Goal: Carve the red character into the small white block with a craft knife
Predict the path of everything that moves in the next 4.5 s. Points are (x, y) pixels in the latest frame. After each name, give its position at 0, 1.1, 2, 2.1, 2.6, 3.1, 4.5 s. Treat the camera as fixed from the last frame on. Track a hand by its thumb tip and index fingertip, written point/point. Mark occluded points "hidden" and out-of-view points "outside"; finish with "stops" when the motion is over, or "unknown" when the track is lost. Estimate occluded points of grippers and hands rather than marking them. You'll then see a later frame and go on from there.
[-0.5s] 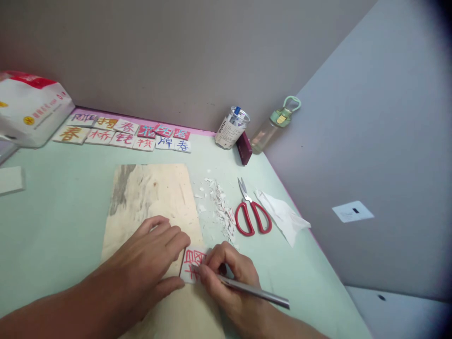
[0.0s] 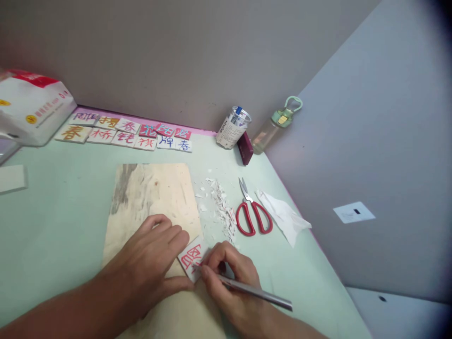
silver craft knife: (243, 287) (229, 310) (224, 318) (223, 319) (212, 327) hidden (202, 299)
left hand: (184, 263)/(178, 264) (179, 258)/(198, 242) (179, 256)/(198, 242) (179, 257)/(198, 243) (180, 258)/(197, 249) (178, 258)/(198, 248) (180, 262)/(197, 253)
right hand: (205, 267)/(214, 281) (205, 280)/(210, 292) (203, 289)/(207, 304) (203, 289)/(207, 307) (196, 298)/(200, 322) (184, 322)/(195, 338) (200, 295)/(203, 322)

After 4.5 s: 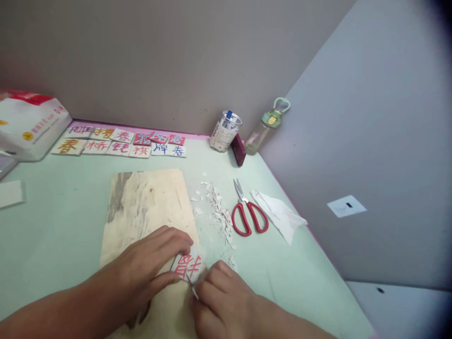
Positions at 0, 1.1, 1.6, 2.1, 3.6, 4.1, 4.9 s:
silver craft knife: (198, 301) (234, 310) (227, 320) (167, 290) hidden hidden (260, 299)
left hand: (177, 266)/(193, 256) (171, 269)/(173, 283) (166, 270)/(166, 285) (165, 266)/(174, 274) (175, 259)/(179, 266) (167, 234)/(166, 242) (183, 268)/(201, 259)
right hand: (196, 298)/(200, 324) (204, 287)/(213, 306) (203, 305)/(212, 323) (181, 305)/(181, 295) unknown

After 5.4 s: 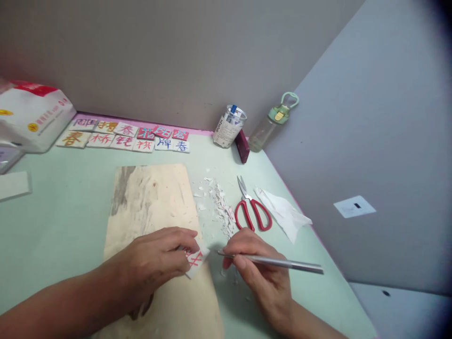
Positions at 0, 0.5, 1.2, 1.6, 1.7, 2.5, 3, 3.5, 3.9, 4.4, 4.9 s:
small white block with red character: (193, 257) (190, 257) (191, 254) (191, 252) (191, 252) (187, 251) (189, 251) (191, 247) (192, 246) (185, 254) (179, 255)
silver craft knife: (270, 262) (246, 280) (248, 274) (243, 267) (242, 267) (249, 279) (248, 276) (246, 275) (246, 275) (248, 276) (249, 283)
left hand: (179, 260)/(186, 275) (183, 260)/(197, 249) (180, 252)/(185, 271) (177, 254)/(192, 247) (176, 254)/(197, 236) (176, 256)/(193, 233) (179, 264)/(195, 227) (174, 254)/(193, 228) (176, 252)/(188, 252) (175, 256)/(188, 238) (173, 271)/(190, 232)
right hand: (232, 255)/(222, 257) (217, 266)/(219, 279) (218, 260)/(214, 266) (216, 255)/(212, 254) (215, 256)/(210, 252) (221, 255)/(222, 264) (218, 256)/(216, 261) (218, 255)/(214, 259) (217, 254)/(213, 260) (216, 260)/(216, 264) (214, 270)/(222, 276)

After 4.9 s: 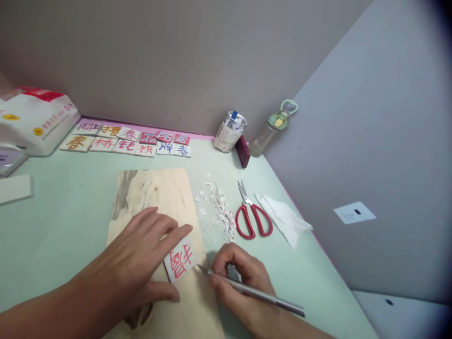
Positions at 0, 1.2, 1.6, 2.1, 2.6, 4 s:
small white block with red character: (180, 261) (180, 262) (178, 267) (178, 274) (179, 280) (188, 286)
silver craft knife: (251, 291) (238, 299) (240, 305) (239, 301) (234, 308) (239, 296)
left hand: (172, 277)/(191, 237) (166, 275)/(193, 249) (169, 286)/(180, 261) (159, 288)/(175, 268) (164, 289)/(176, 265) (180, 269)/(180, 282)
right hand: (216, 276)/(224, 284) (210, 279)/(216, 296) (207, 281)/(216, 295) (208, 278)/(216, 293) (205, 281)/(213, 296) (200, 275)/(214, 288)

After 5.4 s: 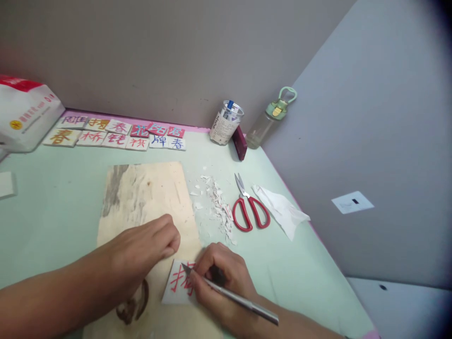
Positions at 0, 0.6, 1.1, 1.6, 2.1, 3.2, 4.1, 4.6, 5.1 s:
small white block with red character: (182, 282) (182, 282) (181, 282) (181, 282) (178, 293) (193, 267) stops
silver craft knife: (230, 295) (243, 278) (242, 272) (241, 269) (243, 260) (234, 298) stops
right hand: (193, 274)/(203, 289) (209, 265)/(217, 270) (206, 263)/(217, 266) (205, 262)/(218, 266) (204, 262)/(215, 263) (197, 272)/(195, 282) (194, 275)/(190, 286) (194, 277)/(192, 287) (196, 279)/(194, 292)

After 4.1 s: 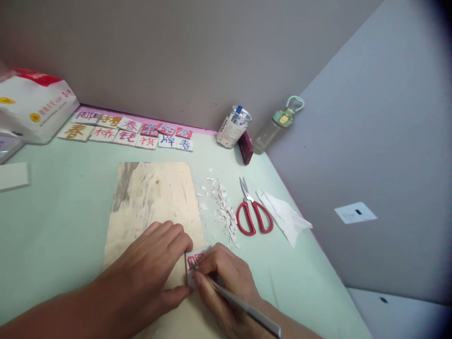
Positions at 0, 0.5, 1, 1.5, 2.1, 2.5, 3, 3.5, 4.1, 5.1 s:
small white block with red character: (198, 267) (199, 266) (199, 266) (198, 266) (203, 267) (196, 264) (194, 256) (193, 248) stops
silver craft knife: (237, 300) (237, 301) (239, 302) (239, 302) (242, 314) (241, 314) (229, 314) (233, 305) (234, 302) (228, 302)
left hand: (182, 267)/(185, 265) (181, 271)/(184, 267) (182, 271)/(184, 267) (188, 271)/(182, 267) (165, 270)/(214, 251) (173, 267)/(210, 255) (171, 258)/(195, 250) (182, 253)/(197, 232) (181, 255)/(196, 234) (178, 257)/(198, 234)
right hand: (201, 274)/(198, 284) (201, 276)/(200, 286) (203, 278)/(202, 291) (204, 281)/(205, 294) (205, 284)/(209, 303) (205, 287)/(209, 304) (207, 285)/(212, 303) (209, 275)/(212, 291) (210, 274)/(215, 290) (213, 276)/(216, 299)

